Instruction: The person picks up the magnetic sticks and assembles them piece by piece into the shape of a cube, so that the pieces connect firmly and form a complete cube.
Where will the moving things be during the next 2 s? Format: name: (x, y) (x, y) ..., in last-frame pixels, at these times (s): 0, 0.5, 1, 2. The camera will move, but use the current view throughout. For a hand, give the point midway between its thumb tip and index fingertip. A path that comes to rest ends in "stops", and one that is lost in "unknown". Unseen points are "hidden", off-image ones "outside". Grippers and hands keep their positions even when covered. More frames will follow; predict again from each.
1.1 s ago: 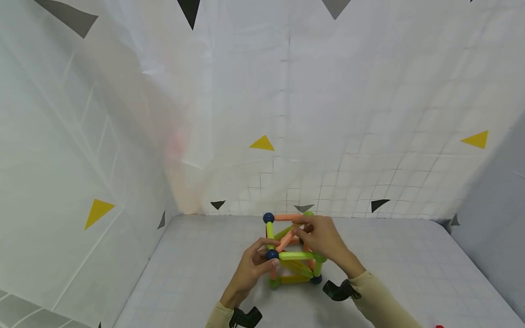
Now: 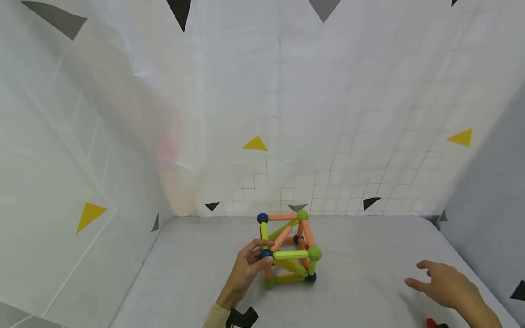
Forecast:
short red magnetic stick: (431, 323) hidden hidden (349, 220)

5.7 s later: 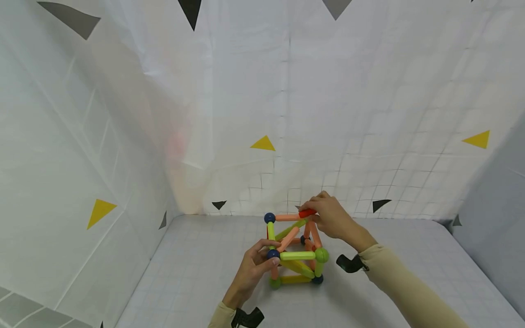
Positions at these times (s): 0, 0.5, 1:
short red magnetic stick: (307, 213) (301, 223) (302, 224)
right hand: (309, 216) (305, 228) (305, 228)

